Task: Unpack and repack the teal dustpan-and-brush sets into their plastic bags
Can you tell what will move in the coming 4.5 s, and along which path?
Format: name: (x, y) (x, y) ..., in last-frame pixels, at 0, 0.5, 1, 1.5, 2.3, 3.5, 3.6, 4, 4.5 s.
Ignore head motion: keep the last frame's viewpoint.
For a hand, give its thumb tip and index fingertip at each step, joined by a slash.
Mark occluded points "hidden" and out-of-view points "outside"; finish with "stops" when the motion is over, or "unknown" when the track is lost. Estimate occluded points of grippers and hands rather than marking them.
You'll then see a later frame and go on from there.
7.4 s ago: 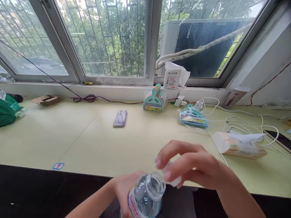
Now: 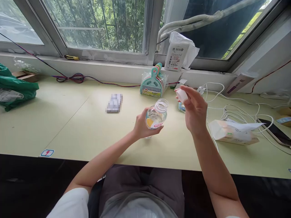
clear plastic drink bottle: (155, 119) (153, 121) (153, 121) (153, 121) (152, 120) (85, 110) (81, 109) (91, 90) (98, 83)
white bottle cap: (182, 95) (157, 105) (154, 108) (154, 107) (156, 104) (69, 91) (65, 89) (81, 72) (91, 66)
left hand: (162, 127)/(155, 112) (161, 127)/(154, 114) (161, 128)/(154, 113) (161, 128)/(153, 112) (161, 126)/(152, 113) (95, 109)/(80, 102) (92, 108)/(75, 101) (98, 88)/(86, 84) (102, 83)/(84, 79)
right hand: (184, 101)/(178, 87) (160, 109)/(152, 103) (161, 108)/(147, 97) (156, 109)/(153, 103) (157, 108)/(152, 103) (154, 118)/(151, 120) stops

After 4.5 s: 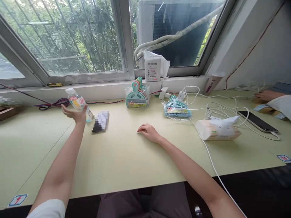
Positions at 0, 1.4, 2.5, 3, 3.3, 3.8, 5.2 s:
teal dustpan: (136, 97) (136, 97) (130, 126) (129, 124) (128, 120) (130, 120) (136, 123)
teal hand brush with blue bristles: (136, 96) (136, 96) (129, 124) (127, 122) (127, 119) (128, 119) (134, 121)
colorful paper label card: (136, 104) (136, 104) (133, 131) (135, 126) (134, 123) (136, 122) (140, 123)
clear plastic bag: (136, 99) (136, 99) (130, 130) (129, 127) (128, 124) (130, 123) (134, 126)
left hand: (86, 106)/(66, 106) (117, 132)/(117, 134) (120, 122)/(123, 121) (120, 123)/(120, 117) (119, 122)/(119, 117) (119, 122)/(120, 116) (121, 121)/(123, 121)
right hand: (141, 131)/(138, 133) (147, 106)/(148, 107) (142, 119)/(144, 120) (137, 129)/(136, 131) (139, 126)/(138, 127) (142, 122)/(141, 119) (142, 122)/(143, 120)

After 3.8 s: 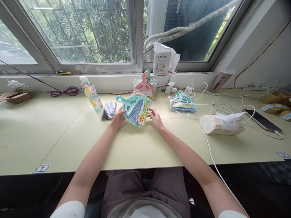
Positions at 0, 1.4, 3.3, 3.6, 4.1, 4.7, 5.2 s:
teal dustpan: (136, 110) (141, 113) (152, 106) (147, 110) (141, 114) (145, 125) (149, 129)
teal hand brush with blue bristles: (134, 109) (140, 112) (150, 105) (146, 109) (140, 113) (144, 121) (147, 126)
colorful paper label card: (142, 113) (147, 114) (158, 108) (152, 112) (155, 111) (166, 115) (166, 115)
clear plastic bag: (137, 111) (143, 114) hidden (121, 110) stops
right hand: (148, 112)/(148, 110) (149, 112)/(150, 111) (159, 107)/(161, 105) (155, 110)/(155, 108) (159, 111)/(156, 112) (149, 115)/(150, 113) (149, 116)/(150, 121)

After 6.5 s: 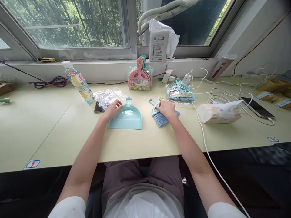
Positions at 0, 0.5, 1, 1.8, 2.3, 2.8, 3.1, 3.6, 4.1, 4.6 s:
teal dustpan: (126, 117) (135, 112) (149, 118) (150, 119) (150, 118) (143, 116) (144, 112) (115, 99) (123, 99) (127, 101)
teal hand brush with blue bristles: (160, 114) (159, 108) (148, 118) (148, 119) (148, 118) (142, 114) (143, 110) (115, 98) (123, 97) (126, 99)
colorful paper label card: (161, 100) (161, 100) (161, 100) (161, 100) (161, 100) (161, 100) (161, 100) (151, 106) (144, 110) (146, 113)
left hand: (123, 106)/(123, 106) (124, 110)/(120, 115) (135, 113)/(134, 109) (134, 113)/(138, 111) (132, 114)/(137, 113) (126, 104)/(128, 95) (139, 111)/(139, 100) (119, 103)/(110, 100) (121, 103)/(114, 99) (122, 103)/(116, 100)
right hand: (158, 106)/(160, 107) (157, 103)/(160, 102) (144, 114)/(147, 113) (142, 114)/(145, 113) (142, 114)/(144, 113) (140, 106)/(143, 108) (143, 103)/(144, 105) (152, 105)/(151, 100) (147, 112)/(146, 103) (152, 116)/(148, 107)

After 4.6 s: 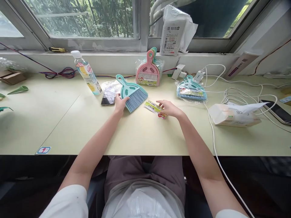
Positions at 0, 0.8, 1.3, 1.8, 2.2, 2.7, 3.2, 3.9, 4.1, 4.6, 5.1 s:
teal dustpan: (133, 95) (140, 93) (143, 94) (144, 95) (143, 93) (145, 94) (145, 94) (145, 95) (146, 95) (150, 96) (147, 100)
teal hand brush with blue bristles: (132, 93) (139, 91) (141, 92) (142, 92) (141, 90) (143, 90) (143, 91) (144, 91) (145, 92) (148, 92) (144, 98)
colorful paper label card: (155, 109) (159, 92) (149, 99) (148, 100) (149, 99) (149, 99) (150, 99) (149, 99) (150, 99) (152, 99) (150, 103)
clear plastic bag: (111, 88) (111, 88) (111, 88) (111, 88) (111, 88) (111, 88) (111, 88) (111, 88) (111, 88) (120, 98) (119, 96)
left hand: (129, 97)/(123, 94) (139, 102)/(136, 94) (139, 98)/(138, 95) (141, 104)/(138, 96) (140, 102)/(138, 94) (140, 102)/(138, 93) (140, 102)/(138, 94) (133, 94)/(138, 95) (128, 93)/(128, 87) (129, 96)/(128, 101) (126, 102)/(128, 100)
right hand: (158, 113)/(155, 103) (158, 96)/(157, 98) (150, 100)/(150, 105) (149, 102)/(150, 108) (150, 100)/(150, 105) (149, 101)/(150, 100) (150, 101)/(149, 100) (149, 101)/(149, 101) (150, 101)/(151, 100) (153, 100)/(154, 100) (151, 103)/(151, 103)

